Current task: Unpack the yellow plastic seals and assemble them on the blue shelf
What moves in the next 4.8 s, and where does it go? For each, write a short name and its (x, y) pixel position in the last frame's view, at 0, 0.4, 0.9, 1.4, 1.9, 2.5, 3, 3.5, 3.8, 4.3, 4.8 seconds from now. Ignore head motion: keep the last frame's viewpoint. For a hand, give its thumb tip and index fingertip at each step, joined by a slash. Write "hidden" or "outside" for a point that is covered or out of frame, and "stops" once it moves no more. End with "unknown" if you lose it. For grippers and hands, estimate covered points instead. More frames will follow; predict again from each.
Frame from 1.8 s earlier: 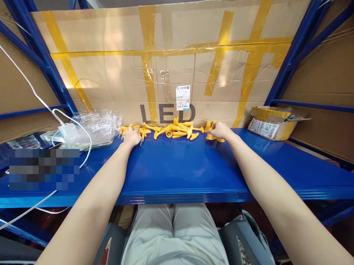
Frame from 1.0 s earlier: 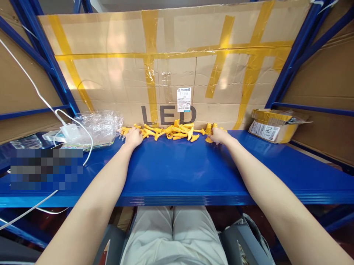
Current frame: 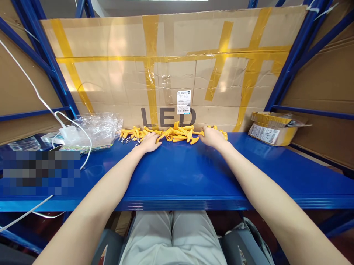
yellow T-handle corkscrew: (190, 136) (188, 136) (170, 131) (167, 135) (166, 134) (167, 136) (162, 139) (138, 128) (132, 132) stops
yellow flared plastic sleeve: hidden hidden (181, 134) (179, 134) (180, 134) (183, 134) (188, 133) (188, 134) (187, 135) (198, 130) (215, 142)
left hand: (161, 142)/(160, 137) (160, 136)/(159, 137) (172, 135)/(172, 132) (168, 139)/(168, 131) (167, 139)/(167, 131) (169, 143)/(169, 136) (162, 142)/(163, 139) (143, 135)/(143, 127) (138, 135)/(136, 131) (141, 134)/(138, 130) (142, 134)/(137, 133)
right hand: (200, 135)/(202, 132) (189, 137)/(186, 127) (185, 136)/(183, 135) (185, 135)/(183, 136) (182, 138)/(181, 135) (187, 135)/(183, 136) (191, 135)/(187, 132) (189, 136)/(186, 134) (188, 136)/(185, 136) (194, 132)/(197, 132) (213, 142)/(214, 143)

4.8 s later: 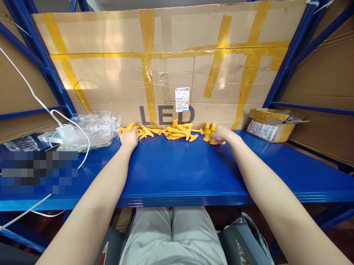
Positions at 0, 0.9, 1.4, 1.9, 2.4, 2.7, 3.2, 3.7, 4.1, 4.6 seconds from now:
yellow T-handle corkscrew: hidden hidden hidden (186, 132) (182, 130) (181, 130) (162, 128) (162, 129) (163, 131) (159, 130)
yellow flared plastic sleeve: hidden hidden hidden (178, 132) (185, 110) (189, 115) (180, 124) (180, 127) (181, 129) (191, 126)
left hand: (141, 132)/(136, 131) (138, 133)/(137, 128) (149, 138)/(140, 128) (145, 135)/(140, 128) (180, 134)/(180, 128) (182, 134)/(181, 132) (162, 131)/(162, 123) (162, 132)/(162, 125) (165, 135)/(164, 130) (160, 133)/(159, 128)
right hand: (212, 140)/(212, 140) (189, 137)/(187, 128) (182, 140)/(185, 135) (191, 135)/(190, 135) (179, 126)/(184, 128) (174, 128)/(178, 131) (184, 118)/(185, 124) (180, 130)/(182, 126) (184, 132)/(181, 127) (191, 128)/(190, 126)

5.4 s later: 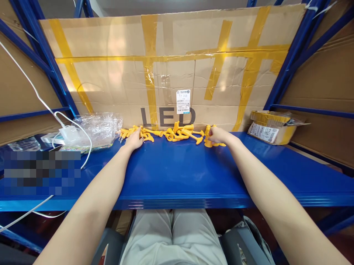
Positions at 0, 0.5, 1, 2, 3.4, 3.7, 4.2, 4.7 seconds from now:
yellow T-handle corkscrew: hidden hidden hidden (177, 128) (168, 134) (168, 135) (165, 134) (140, 123)
yellow flared plastic sleeve: hidden hidden hidden (190, 126) (183, 136) (184, 135) (186, 135) (188, 135)
left hand: (142, 138)/(141, 127) (145, 136)/(144, 131) (146, 137)/(146, 136) (147, 136)/(141, 132) (167, 137)/(171, 129) (169, 138)/(171, 131) (166, 137)/(168, 130) (141, 129)/(143, 123)
right hand: (210, 141)/(208, 139) (205, 134)/(205, 132) (192, 142)/(192, 140) (192, 135)/(192, 125) (181, 140)/(180, 137) (187, 136)/(182, 133) (185, 138)/(184, 135) (185, 138)/(186, 136)

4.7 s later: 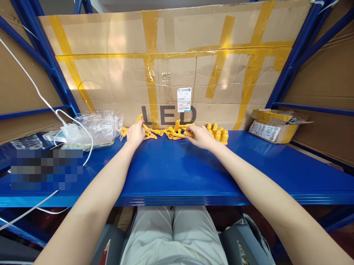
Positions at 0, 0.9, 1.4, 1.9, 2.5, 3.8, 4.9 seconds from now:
yellow T-handle corkscrew: (141, 121) (137, 129) (138, 127) (138, 127) (138, 127) (138, 127) hidden
yellow flared plastic sleeve: (189, 133) (203, 126) (220, 135) (224, 140) (224, 140) (218, 141) (225, 140)
left hand: (141, 127)/(144, 122) (145, 133)/(143, 127) (145, 134)/(143, 126) (148, 135)/(143, 126) (147, 135)/(143, 125) (145, 134)/(143, 127) (145, 133)/(142, 127)
right hand: (186, 136)/(186, 134) (199, 127)/(203, 128) (215, 139)/(214, 137) (220, 141)/(216, 139) (218, 140)/(215, 136) (211, 136)/(209, 134) (185, 141)/(183, 138)

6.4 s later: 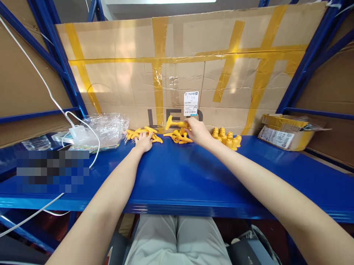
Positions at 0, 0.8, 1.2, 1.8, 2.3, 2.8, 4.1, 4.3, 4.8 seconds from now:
yellow T-handle corkscrew: (170, 123) (174, 131) (171, 132) (171, 139) (172, 136) (174, 137) (174, 135) stops
yellow flared plastic sleeve: (184, 124) (191, 133) (189, 135) (189, 135) (188, 134) (189, 135) stops
left hand: (152, 139)/(153, 132) (171, 136)/(171, 123) (171, 135)/(172, 129) (174, 142)/(174, 137) (174, 140)/(174, 135) (176, 141)/(176, 136) (175, 140)/(178, 134) stops
right hand: (186, 129)/(182, 123) (195, 137)/(190, 134) (188, 140)/(186, 135) (192, 135)/(186, 135) (189, 136)/(186, 134) (192, 136)/(189, 137) (190, 138)/(189, 137) stops

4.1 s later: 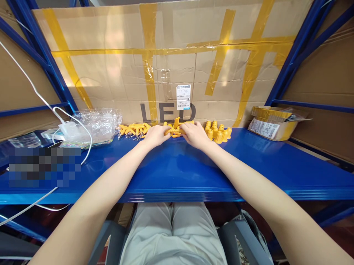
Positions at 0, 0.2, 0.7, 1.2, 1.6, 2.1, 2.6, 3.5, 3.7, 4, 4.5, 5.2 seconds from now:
yellow T-handle corkscrew: (166, 129) (166, 129) (165, 128) (154, 122) (127, 122) (130, 125) (132, 125) (132, 125) (132, 125) (132, 125) hidden hidden
yellow flared plastic sleeve: (181, 130) (181, 130) (181, 131) (186, 129) (188, 127) (189, 127) (204, 123) (204, 134) stops
left hand: (168, 134)/(171, 128) (168, 134)/(170, 128) (166, 133)/(169, 128) (154, 127)/(156, 123) (134, 127)/(133, 120) (136, 129)/(135, 125) (139, 129)/(134, 125) (139, 130)/(134, 128) (139, 130)/(133, 128) (139, 130)/(135, 128) (138, 129)/(135, 126) (135, 133)/(135, 132)
right hand: (183, 131)/(182, 131) (180, 133)/(180, 131) (181, 133)/(180, 132) (188, 130)/(184, 130) (190, 130)/(188, 128) (190, 130)/(188, 128) (201, 125)/(200, 122) (205, 132)/(202, 131) (203, 131)/(201, 131) (204, 133)/(202, 131) (188, 133)/(186, 131) (166, 131)/(162, 131)

